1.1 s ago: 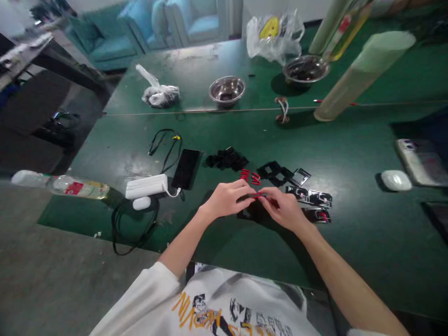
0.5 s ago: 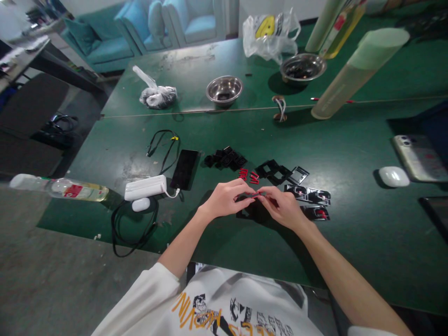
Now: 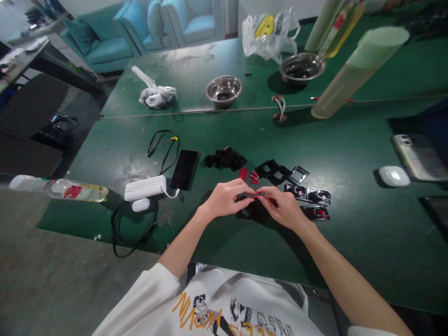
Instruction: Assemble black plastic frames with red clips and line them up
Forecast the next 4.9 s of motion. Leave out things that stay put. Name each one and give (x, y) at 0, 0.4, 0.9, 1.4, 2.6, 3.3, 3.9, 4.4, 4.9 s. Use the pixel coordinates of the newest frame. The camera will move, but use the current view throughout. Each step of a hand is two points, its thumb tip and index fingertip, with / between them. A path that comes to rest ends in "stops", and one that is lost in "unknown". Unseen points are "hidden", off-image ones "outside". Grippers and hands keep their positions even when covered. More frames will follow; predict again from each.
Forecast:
small red clip: (255, 196) (255, 195) (255, 196) (255, 196) (253, 191) (250, 188) stops
left hand: (253, 199)/(254, 196) (253, 198)/(253, 195) (253, 199)/(253, 196) (252, 199)/(253, 196) (245, 192)/(246, 192) (243, 187)/(244, 186) (231, 173)/(231, 167) (231, 176)/(231, 162) (230, 178)/(230, 161)

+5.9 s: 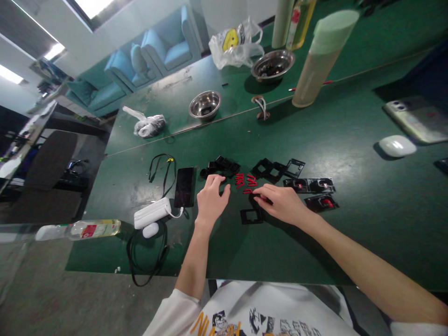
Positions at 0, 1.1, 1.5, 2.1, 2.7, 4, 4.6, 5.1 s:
black plastic housing piece: (220, 174) (228, 190) (228, 190) (230, 194) (230, 193) (240, 198) stops
left hand: (227, 185)/(225, 180) (232, 192)/(234, 185) (232, 193)/(230, 180) (232, 197)/(234, 190) (233, 196)/(235, 190) (250, 201)/(249, 194) (249, 201)/(246, 196) (246, 196)/(247, 195)

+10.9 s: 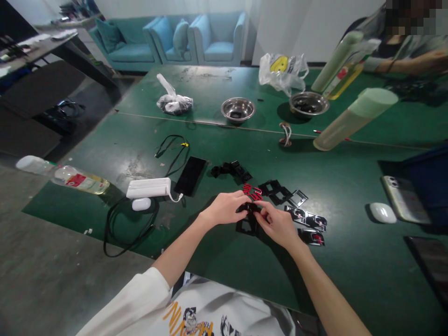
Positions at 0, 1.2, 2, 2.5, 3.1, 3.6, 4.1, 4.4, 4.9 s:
small black plastic latch piece: (253, 208) (253, 210) (251, 211) (251, 212) (251, 212) (251, 214) (251, 216) (252, 217) (252, 220)
black plastic housing piece: (244, 207) (245, 209) (243, 209) (244, 211) (244, 211) (243, 212) (244, 214) (244, 215) (244, 218)
left hand: (245, 210)/(251, 205) (245, 213)/(249, 207) (242, 213)/(248, 208) (243, 215)/(248, 209) (244, 216)/(247, 208) (242, 215)/(246, 209) (243, 218)/(246, 212) (240, 218)/(246, 214) (239, 222)/(246, 217)
right hand: (257, 213)/(254, 205) (258, 216)/(256, 203) (254, 238)/(257, 223) (255, 235)/(256, 224) (256, 235)/(257, 224) (255, 237)/(257, 226) (258, 239)/(259, 226) (259, 237)/(259, 224) (260, 236)/(261, 223)

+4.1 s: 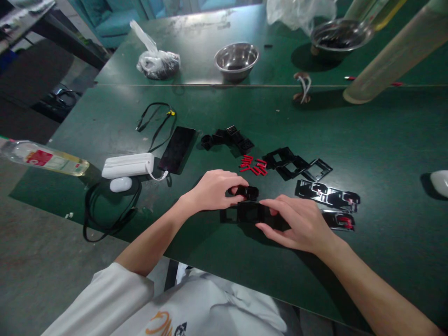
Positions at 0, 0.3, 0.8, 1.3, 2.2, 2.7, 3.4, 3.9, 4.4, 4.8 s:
black plastic housing piece: (243, 191) (244, 193) (244, 197) (243, 199) (250, 202) (249, 201) (247, 204) (247, 200) stops
black plastic frame with square opening: (245, 212) (246, 211) (249, 210) (251, 207) (260, 206) (260, 204) (258, 205) (258, 202) stops
left hand: (242, 196)/(245, 189) (238, 197)/(246, 191) (236, 201)/(246, 195) (236, 201)/(245, 196) (252, 225)/(252, 186) (256, 215)/(255, 190) (255, 215)/(256, 189) (253, 209)/(251, 189) stops
right hand: (260, 221)/(261, 205) (261, 219)/(261, 202) (263, 218)/(263, 200) (262, 216)/(264, 199) (266, 214)/(270, 196) (266, 213)/(271, 196) (260, 214)/(263, 193) (260, 212)/(263, 189) (259, 212)/(260, 190) (257, 211)/(258, 190)

